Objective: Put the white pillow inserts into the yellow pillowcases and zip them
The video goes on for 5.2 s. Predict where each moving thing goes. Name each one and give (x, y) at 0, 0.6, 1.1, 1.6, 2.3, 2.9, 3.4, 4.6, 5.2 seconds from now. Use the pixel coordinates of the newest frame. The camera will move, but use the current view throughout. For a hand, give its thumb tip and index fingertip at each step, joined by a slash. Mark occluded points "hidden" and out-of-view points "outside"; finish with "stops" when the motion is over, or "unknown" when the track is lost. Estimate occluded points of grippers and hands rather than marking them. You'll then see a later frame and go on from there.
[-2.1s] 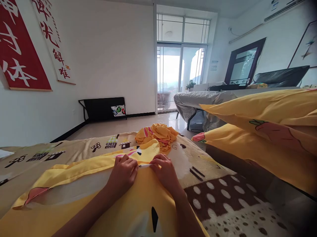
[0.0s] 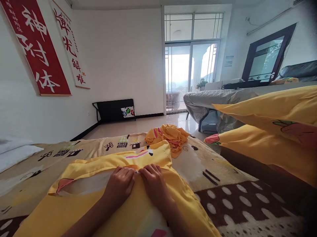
pillow in yellow bunny-print pillowcase: (126, 199) (128, 202) (127, 202) (125, 203) (98, 203) (97, 202) (97, 203) (96, 204) (100, 205)
left hand: (133, 174)/(135, 177) (127, 171)/(128, 177) (115, 172)/(116, 178) (104, 176)/(105, 182) (99, 181)/(104, 183) (93, 181)/(98, 185) (78, 181)/(84, 183) (53, 185)/(55, 193) (54, 189)/(58, 192)
right hand: (143, 173)/(139, 175) (148, 170)/(143, 173) (147, 169)/(142, 173) (147, 170)/(143, 173) (112, 183)/(101, 188) (107, 177)/(103, 180) (109, 173)/(105, 178) (106, 175)/(107, 178) (106, 175)/(106, 179)

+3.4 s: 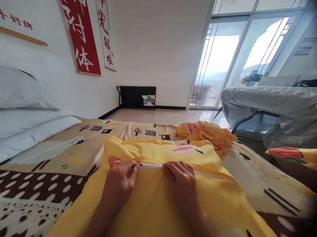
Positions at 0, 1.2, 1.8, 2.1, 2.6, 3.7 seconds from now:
left hand: (136, 165)/(140, 168) (112, 162)/(112, 170) (108, 164)/(111, 168) (105, 159)/(106, 166) (112, 165)/(117, 167) (143, 167)/(143, 156)
right hand: (167, 166)/(162, 169) (165, 167)/(162, 170) (165, 167)/(162, 170) (163, 168)/(159, 171) (171, 165)/(166, 159) (147, 176)/(148, 162)

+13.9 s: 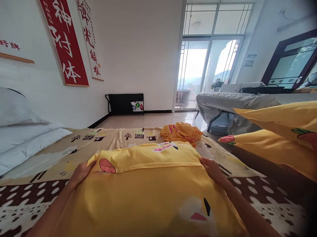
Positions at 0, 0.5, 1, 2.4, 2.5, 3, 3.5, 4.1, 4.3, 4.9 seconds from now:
pillow in yellow bunny-print pillowcase: (148, 192) (152, 182) (156, 177) stops
left hand: (96, 160)/(94, 168) (104, 160)/(101, 167) (111, 160)/(111, 155) (153, 159)/(150, 151) (152, 159)/(150, 151) (153, 159)/(150, 151) (152, 159)/(150, 152) (153, 160)/(150, 152) stops
right hand: (198, 159)/(199, 165) (198, 158)/(198, 163) (200, 161)/(198, 158) (156, 158)/(156, 152) stops

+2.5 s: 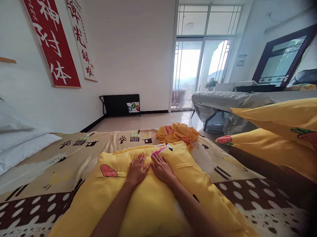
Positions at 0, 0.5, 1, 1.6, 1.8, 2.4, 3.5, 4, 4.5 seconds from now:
left hand: (148, 165)/(145, 156) (148, 165)/(145, 156) (148, 165)/(146, 156) (148, 166)/(146, 157) (148, 168)/(145, 157) (148, 169)/(145, 157) (101, 185)/(103, 176) (96, 184)/(95, 175) (96, 185)/(95, 176)

